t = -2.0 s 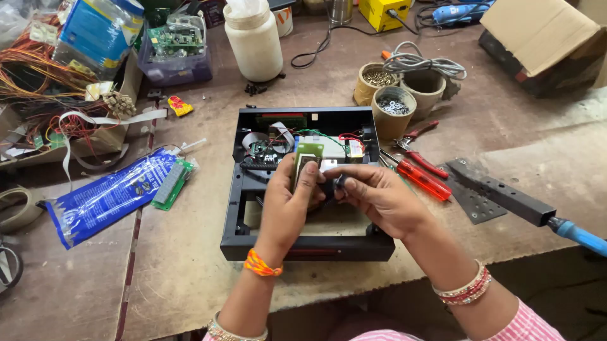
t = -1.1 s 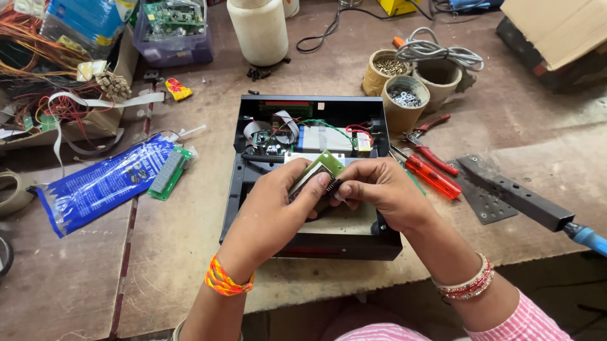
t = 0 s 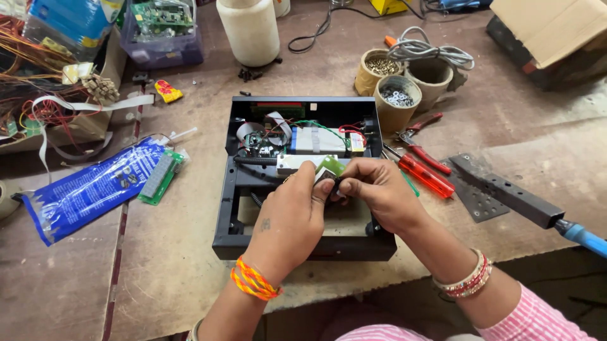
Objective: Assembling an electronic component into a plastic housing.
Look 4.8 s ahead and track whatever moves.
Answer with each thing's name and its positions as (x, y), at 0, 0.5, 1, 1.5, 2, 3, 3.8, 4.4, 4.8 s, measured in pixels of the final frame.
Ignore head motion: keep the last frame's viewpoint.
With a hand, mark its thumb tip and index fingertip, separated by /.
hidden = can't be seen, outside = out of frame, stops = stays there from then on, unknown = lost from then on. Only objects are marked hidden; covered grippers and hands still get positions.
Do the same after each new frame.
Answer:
green seven-segment display board: (328, 172) (313, 163) (338, 172) (336, 168) (336, 166) (329, 171) (46, 66) (303, 178) (290, 172)
black open housing with electronics: (304, 175) (304, 175) (312, 174) (309, 175) (308, 173) (318, 184) stops
black corrugated cable with connector: (334, 196) (319, 236) (319, 236) (319, 236) (319, 236) (319, 236) (313, 241) (306, 247) (300, 252)
left hand: (327, 181)/(311, 187) (300, 196)/(293, 163) (244, 122)/(225, 116) (243, 125)/(241, 129) (241, 124)/(246, 123) (285, 122)/(269, 101) (62, 78)/(62, 98) (332, 186)/(322, 175) (321, 196)/(318, 185)
right hand: (343, 185)/(341, 188) (328, 135)/(319, 138) (359, 171)/(355, 150) (354, 177)/(357, 138) (361, 178)/(355, 142) (357, 181)/(357, 134) (339, 193)/(331, 194) (332, 190)/(351, 174) (342, 196)/(321, 185)

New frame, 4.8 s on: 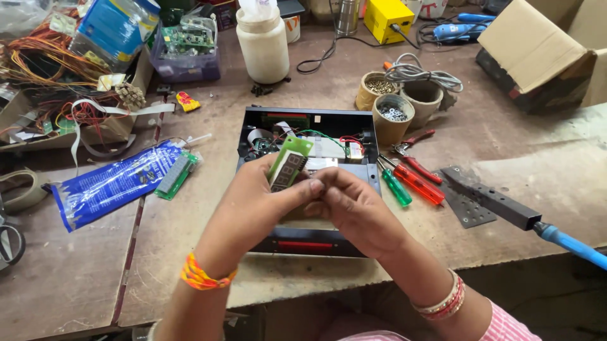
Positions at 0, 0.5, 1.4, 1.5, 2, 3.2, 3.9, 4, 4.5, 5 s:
green seven-segment display board: (288, 166) (285, 160) (307, 169) (309, 169) (329, 165) (324, 181) (323, 173) (326, 172) (350, 166) (351, 171)
black open housing with electronics: (306, 179) (306, 179) (306, 179) (306, 179) (306, 179) (306, 172) (307, 174) (308, 174) (315, 164) (315, 164)
black corrugated cable with connector: (291, 220) (287, 221) (311, 201) (312, 201) (331, 189) (282, 199) (292, 200) (293, 201) (313, 200) (316, 202)
left hand: (315, 187)/(312, 178) (305, 175)/(300, 173) (314, 174)/(303, 172) (315, 172)/(304, 169) (323, 175)/(312, 172) (247, 125)/(253, 124) (245, 128)/(236, 124) (246, 129)/(237, 126) stops
right hand: (334, 189)/(316, 181) (311, 205)/(296, 195) (331, 193)/(328, 180) (332, 195)/(328, 181) (339, 191)/(339, 178) (352, 184)/(345, 172) (351, 183)/(352, 177) (353, 182)/(354, 176) (378, 176)/(379, 174) (378, 182)/(381, 180)

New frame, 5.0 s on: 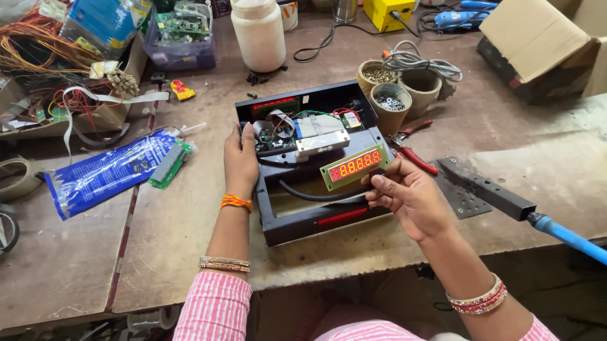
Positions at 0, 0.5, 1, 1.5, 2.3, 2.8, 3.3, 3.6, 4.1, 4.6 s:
green seven-segment display board: (354, 167) (355, 167) (355, 166) (355, 166) (356, 164) (346, 147) (364, 147) (380, 118) (402, 116) (382, 144)
black corrugated cable with connector: (318, 198) (319, 198) (318, 199) (318, 199) hidden hidden (330, 163) (350, 166) (358, 149) (358, 169)
left hand: (248, 128)/(239, 124) (249, 128)/(238, 124) (249, 127)/(237, 124) (249, 128)/(239, 124) (350, 177)/(342, 154) (340, 160)/(338, 145) (353, 166)/(341, 137) (348, 181)/(344, 171) (347, 153)/(352, 146) (354, 172)/(358, 182)
right hand: (381, 178)/(384, 176) (382, 178)/(384, 176) (382, 179)/(385, 178) (382, 179)/(386, 180) (383, 175)/(383, 170) (366, 164)/(361, 153) (383, 155)/(372, 135) (393, 136)/(389, 122) (405, 136)/(404, 114) (396, 157)/(387, 141)

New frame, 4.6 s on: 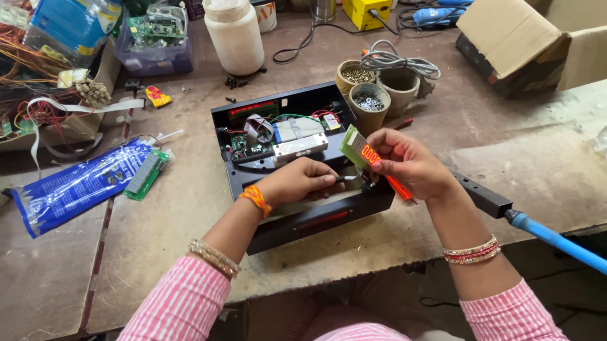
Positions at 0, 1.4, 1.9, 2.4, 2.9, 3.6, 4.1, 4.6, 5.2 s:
green seven-segment display board: (362, 152) (332, 204) (329, 206) (327, 214) (321, 209) (326, 212) (338, 207) stops
black open housing with electronics: (299, 160) (299, 160) (300, 166) (302, 170) (295, 168) (301, 172) stops
black corrugated cable with connector: (339, 179) (270, 218) (270, 218) (270, 218) (270, 218) (270, 218) (298, 223) (289, 220) (289, 218)
left hand: (336, 181)/(341, 189) (309, 220)/(305, 192) (312, 229)/(308, 208) (286, 225)/(285, 203) (230, 140)/(230, 131) (264, 179)/(263, 167) (286, 220)/(289, 213) (267, 214)/(273, 211) (266, 210)/(270, 211)
right hand: (376, 166)/(367, 149) (353, 196)/(344, 192) (358, 197)/(344, 195) (355, 206)/(339, 200) (346, 204)/(333, 198) (349, 202)/(335, 194) (360, 194)/(346, 187) (353, 198)/(342, 190) (353, 197)/(342, 189)

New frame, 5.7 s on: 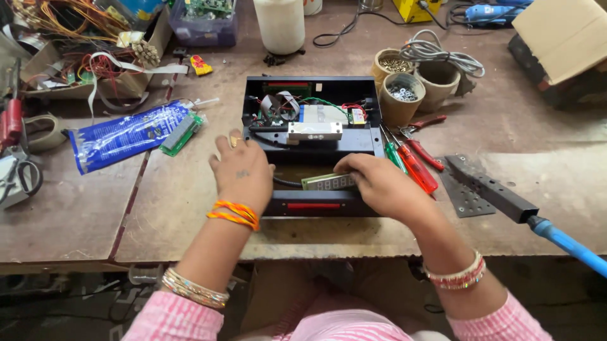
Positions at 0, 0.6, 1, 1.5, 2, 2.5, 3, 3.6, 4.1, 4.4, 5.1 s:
left hand: (272, 167)/(250, 155) (274, 174)/(264, 174) (270, 175)/(261, 175) (283, 172)/(262, 175) (278, 167)/(264, 177) (282, 171)/(266, 176) (277, 162)/(268, 170) (278, 171)/(266, 175) (278, 164)/(263, 168) (277, 167)/(263, 171) (290, 166)/(269, 171)
right hand: (350, 175)/(339, 168) (269, 132)/(275, 125) (268, 132)/(279, 121) (269, 129)/(281, 118) (270, 133)/(283, 123) (269, 130)/(283, 120) (271, 131)/(284, 119) (271, 133)/(285, 121) (273, 125)/(284, 111) (272, 129)/(290, 122) (274, 120)/(284, 112)

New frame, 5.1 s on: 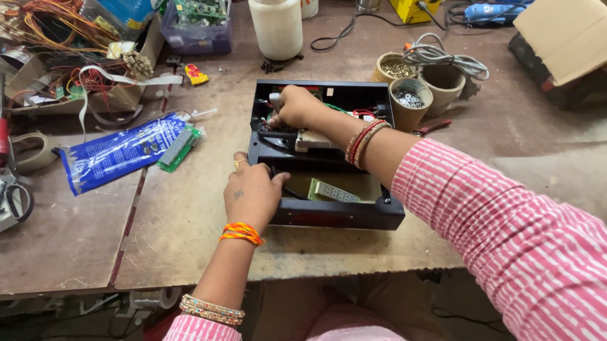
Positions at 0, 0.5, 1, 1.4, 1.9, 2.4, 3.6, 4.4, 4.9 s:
green seven-segment display board: (335, 192) (335, 192) (335, 192) (335, 192) (335, 192) (314, 190) (311, 195) (313, 195) (319, 192)
black open housing with electronics: (324, 153) (325, 155) (321, 156) (322, 156) (318, 158) (318, 158) (311, 156) stops
black corrugated cable with connector: (292, 193) (292, 193) (292, 193) (292, 193) (285, 170) hidden (294, 201) stops
left hand: (288, 177)/(266, 181) (278, 176)/(266, 177) (290, 176)/(269, 184) (289, 176)/(270, 184) (292, 175)/(278, 169) (299, 192)/(298, 183) (297, 227)/(290, 201) (296, 228)/(295, 204) (290, 228)/(301, 195)
right hand: (270, 126)/(281, 118) (272, 134)/(289, 124) (273, 125)/(287, 119) (274, 116)/(291, 115) (319, 140)/(328, 148) (340, 201)/(334, 193) (341, 205)/(334, 204) (341, 202)/(330, 205) (353, 201)/(338, 202)

